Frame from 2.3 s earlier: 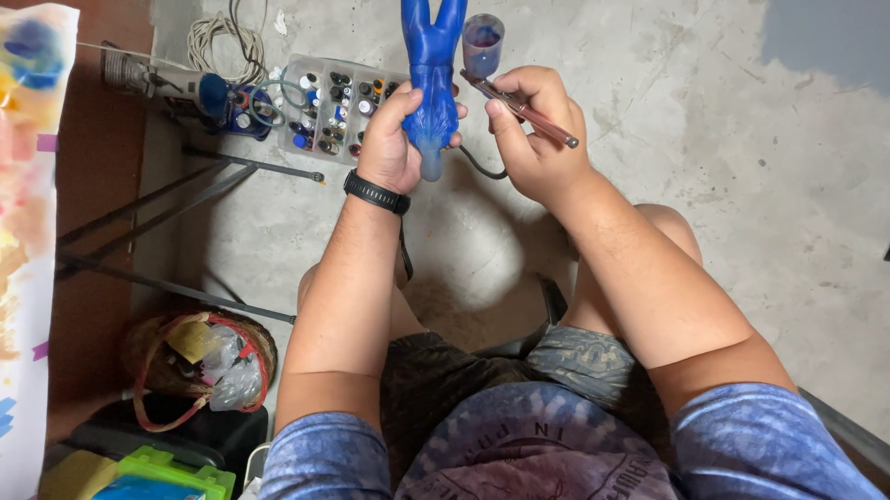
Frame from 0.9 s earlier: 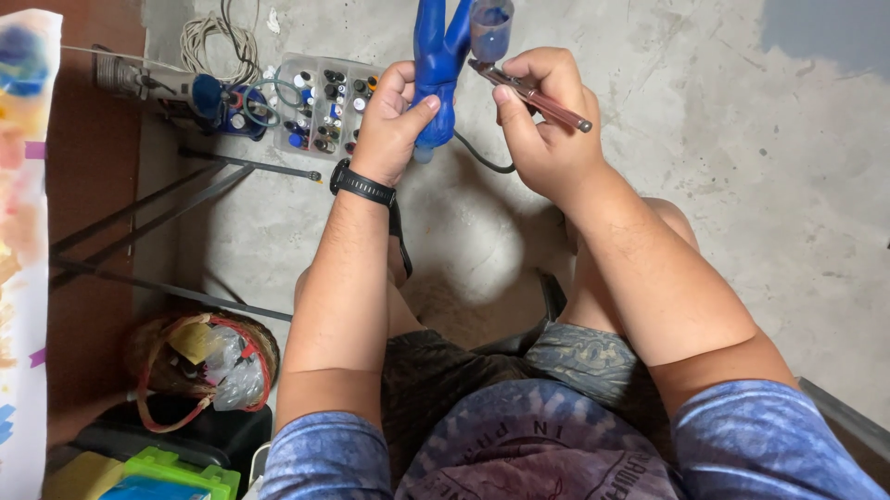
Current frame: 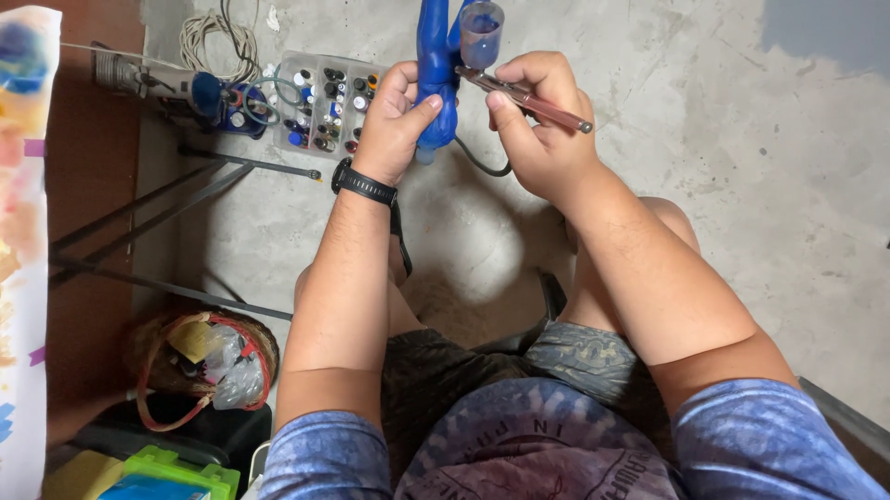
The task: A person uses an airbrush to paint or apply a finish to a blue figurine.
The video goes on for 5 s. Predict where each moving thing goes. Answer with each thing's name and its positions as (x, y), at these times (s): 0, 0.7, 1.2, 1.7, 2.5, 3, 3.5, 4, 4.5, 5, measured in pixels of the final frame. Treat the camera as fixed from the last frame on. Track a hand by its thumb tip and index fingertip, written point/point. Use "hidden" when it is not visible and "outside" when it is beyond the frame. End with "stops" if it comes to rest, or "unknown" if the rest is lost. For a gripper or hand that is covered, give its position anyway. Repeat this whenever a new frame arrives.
airbrush with red handle and paint cup: (516, 96) (537, 81) (523, 92) (512, 98) (526, 84) (532, 80) (540, 74) (552, 60) (571, 47) (583, 45)
left hand: (440, 97)/(435, 77) (417, 84)/(427, 66) (412, 79)/(435, 76) (416, 81)/(429, 71) (424, 85)/(437, 76) (423, 88)/(435, 76) (425, 90)/(439, 80) (427, 92)/(442, 81) (428, 94)/(447, 95) (425, 95)/(442, 100)
right hand: (496, 96)/(507, 79) (519, 80)/(530, 52) (506, 93)/(514, 72) (493, 100)/(503, 81) (508, 84)/(519, 67) (514, 79)/(526, 61) (519, 72)/(531, 55) (534, 58)/(548, 42) (553, 41)/(564, 21) (560, 36)/(570, 22)

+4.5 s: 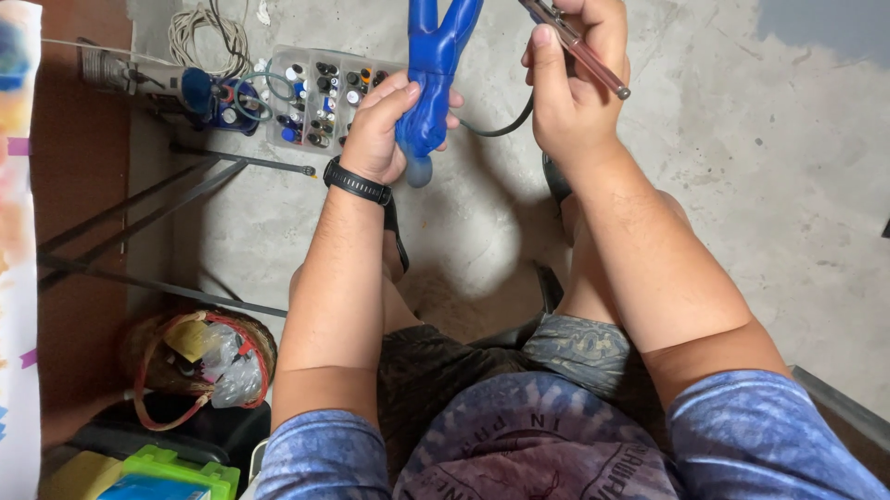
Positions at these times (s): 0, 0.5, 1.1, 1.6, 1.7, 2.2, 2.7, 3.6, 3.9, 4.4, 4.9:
airbrush with red handle and paint cup: (565, 35) (576, 33) (551, 45) (540, 60) (538, 62) (522, 80) (567, 44) (562, 40) (555, 39) (564, 35) (563, 37)
left hand: (420, 86)/(440, 87) (418, 87)/(435, 92) (416, 85)/(436, 88) (415, 83)/(435, 86) (415, 81)/(435, 81) (413, 81)/(435, 83) (415, 85)/(417, 64) (427, 90)/(429, 76) (427, 91)/(428, 74) (427, 92)/(428, 70) (425, 91)/(425, 62)
right hand: (546, 29)/(557, 9) (553, 24)/(563, 10) (534, 44)/(548, 30) (519, 57)/(536, 42) (517, 61)/(533, 47) (500, 77)/(512, 63) (552, 43)/(564, 19) (545, 37)/(558, 25) (541, 38)/(552, 24) (549, 33)/(560, 18) (546, 35)/(554, 13)

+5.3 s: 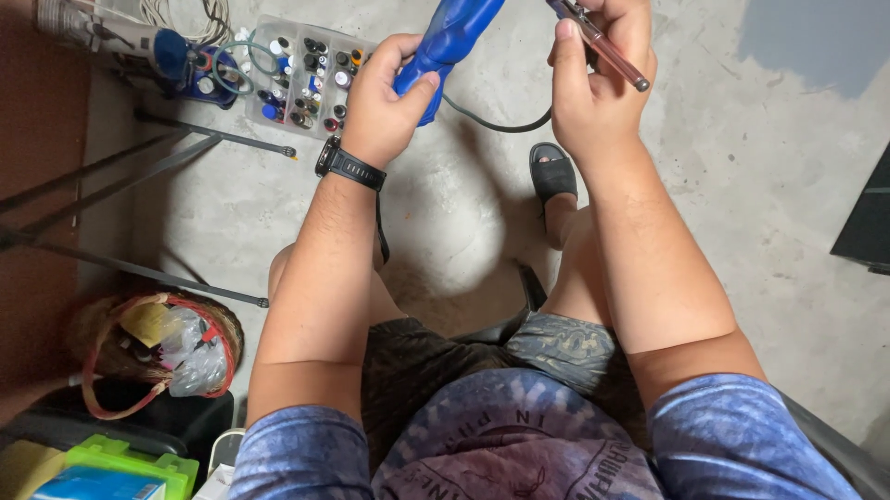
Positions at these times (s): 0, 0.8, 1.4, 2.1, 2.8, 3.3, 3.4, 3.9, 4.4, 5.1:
blue figurine: (439, 50) (440, 49) (440, 50) (434, 57) (438, 59) (439, 59) (439, 59) (451, 73) (460, 75) (460, 76)
airbrush with red handle and paint cup: (590, 32) (581, 34) (578, 39) (618, 28) (614, 32) (620, 31) (623, 32) (606, 32) (585, 32) (568, 38)
left hand: (429, 77)/(432, 48) (429, 79)/(431, 49) (428, 77)/(432, 46) (422, 69)/(437, 64) (421, 70)/(440, 78) (423, 72)/(438, 81) (422, 72)/(439, 80) (435, 87)/(449, 93) (440, 92)/(454, 99) (443, 91)/(453, 99)
right hand: (570, 22)/(579, 17) (564, 25)/(575, 18) (558, 31)/(566, 8) (599, 16)/(613, 4) (589, 16)/(601, 9) (599, 12)/(611, 5) (603, 14)/outside (587, 20)/(600, 0) (565, 23)/(581, 12) (548, 31)/(560, 19)

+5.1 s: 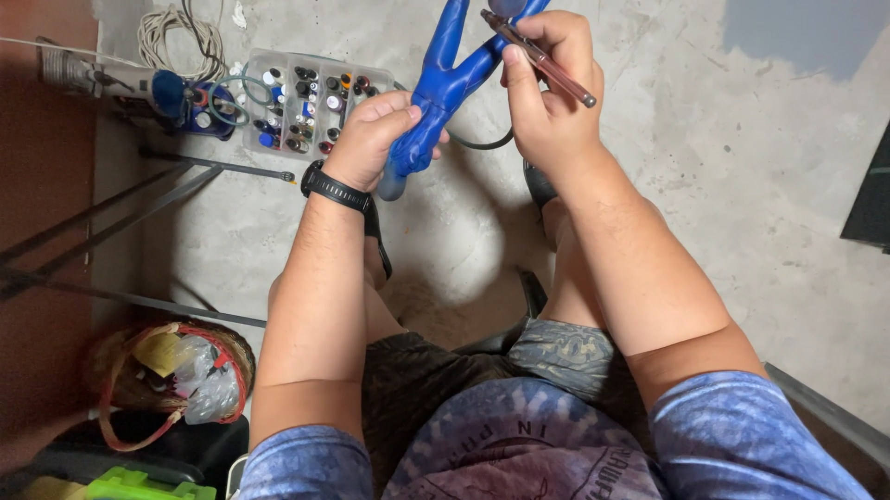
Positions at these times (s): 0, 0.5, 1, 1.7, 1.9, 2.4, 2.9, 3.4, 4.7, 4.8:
blue figurine: (438, 96) (439, 96) (439, 97) (432, 92) (434, 90) (433, 98) (428, 87) (414, 72) (411, 60) (411, 60)
airbrush with red handle and paint cup: (533, 54) (527, 59) (523, 60) (562, 46) (553, 45) (542, 58) (603, 36) (547, 54) (597, 34) (608, 31)
left hand: (422, 111)/(434, 118) (423, 113)/(434, 120) (424, 112)/(436, 121) (422, 111)/(433, 103) (419, 109)/(433, 99) (416, 117)/(438, 111) (414, 107)/(422, 106) (401, 97)/(408, 83) (394, 98)/(396, 64) (395, 98)/(395, 63)
right hand: (512, 49)/(523, 37) (507, 55)/(514, 46) (502, 58)/(511, 48) (542, 33)/(555, 14) (537, 37)/(549, 16) (521, 53)/(533, 35) (583, 24)/(596, 6) (528, 50)/(538, 35) (581, 24)/(596, 11) (590, 18)/(607, 8)

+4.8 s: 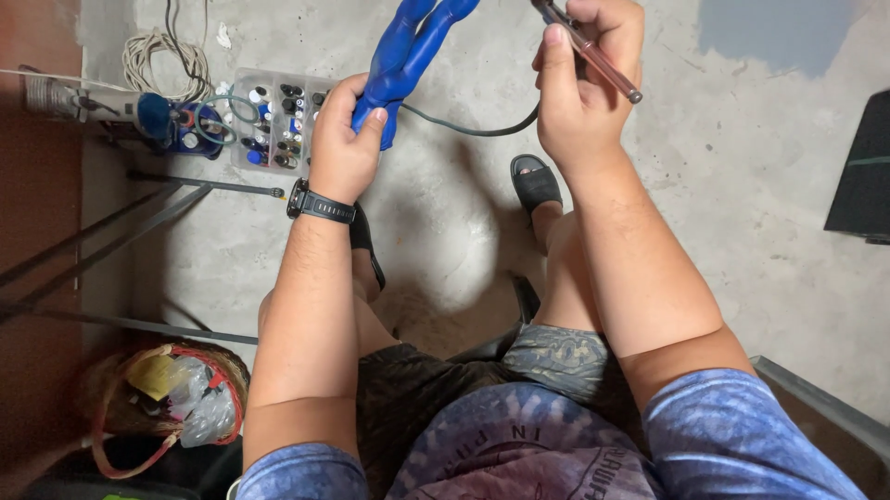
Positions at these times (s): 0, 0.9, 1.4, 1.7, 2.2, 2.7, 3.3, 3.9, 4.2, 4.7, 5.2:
blue figurine: (392, 75) (397, 93) (402, 101) (401, 101) (395, 105) (397, 106) (394, 105) (395, 107) (393, 107) (409, 105) (373, 66)
airbrush with red handle and paint cup: (578, 42) (587, 43) (600, 40) (589, 44) (581, 46) (560, 52) (544, 55) (532, 64) (532, 63) (555, 57) (546, 58)
left hand: (377, 112)/(376, 78) (383, 113)/(397, 111) (388, 118)/(404, 114) (386, 117)/(403, 114) (378, 116)/(398, 121) (379, 118)/(400, 127) (377, 114)/(407, 123) (377, 112)/(411, 124) (377, 114)/(409, 124) (394, 121)/(403, 115) (369, 94)/(345, 58)
right hand: (560, 30)/(576, 19) (563, 27)/(572, 13) (577, 21)/(586, 11) (566, 26)/(577, 17) (556, 32)/(567, 19) (537, 43)/(545, 33) (525, 52)/(534, 36) (512, 59)/(524, 43) (511, 60)/(523, 44) (532, 48)/(538, 34) (528, 54)/(537, 29)

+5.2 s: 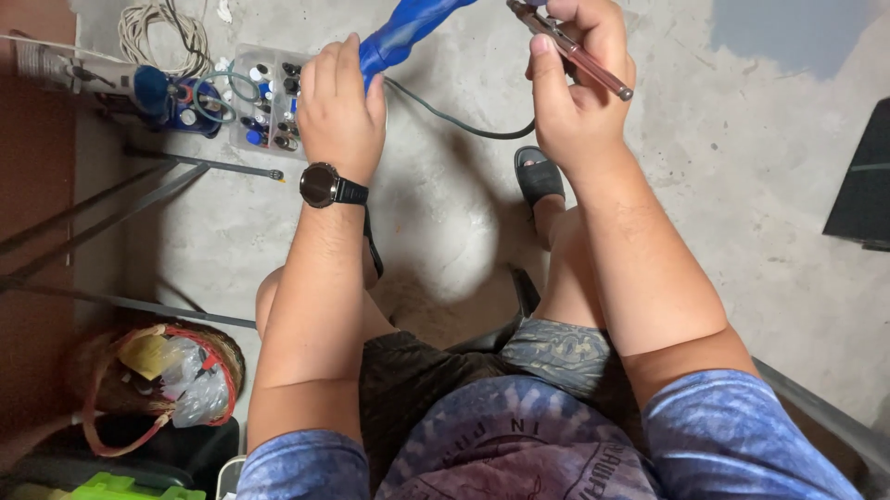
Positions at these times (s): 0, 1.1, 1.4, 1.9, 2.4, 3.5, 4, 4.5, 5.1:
blue figurine: (381, 47) (375, 38) (375, 40) (370, 38) (360, 37) (348, 35) (375, 59) (381, 70) (388, 72)
airbrush with red handle and paint cup: (563, 46) (537, 57) (539, 53) (546, 54) (553, 63) (577, 50) (562, 52) (556, 54) (567, 45)
left hand: (376, 76)/(352, 37) (365, 74)/(342, 33) (364, 73)/(343, 34) (357, 69)/(337, 31) (341, 64)/(327, 26) (338, 61)/(322, 24) (359, 75)/(375, 78) (358, 67)/(392, 86) (391, 93)/(398, 93)
right hand: (545, 41)/(556, 14) (516, 53)/(529, 43) (519, 49)/(533, 38) (526, 49)/(540, 25) (535, 57)/(551, 43) (559, 42)/(576, 18) (544, 45)/(558, 22) (537, 48)/(553, 27) (549, 42)/(564, 19)

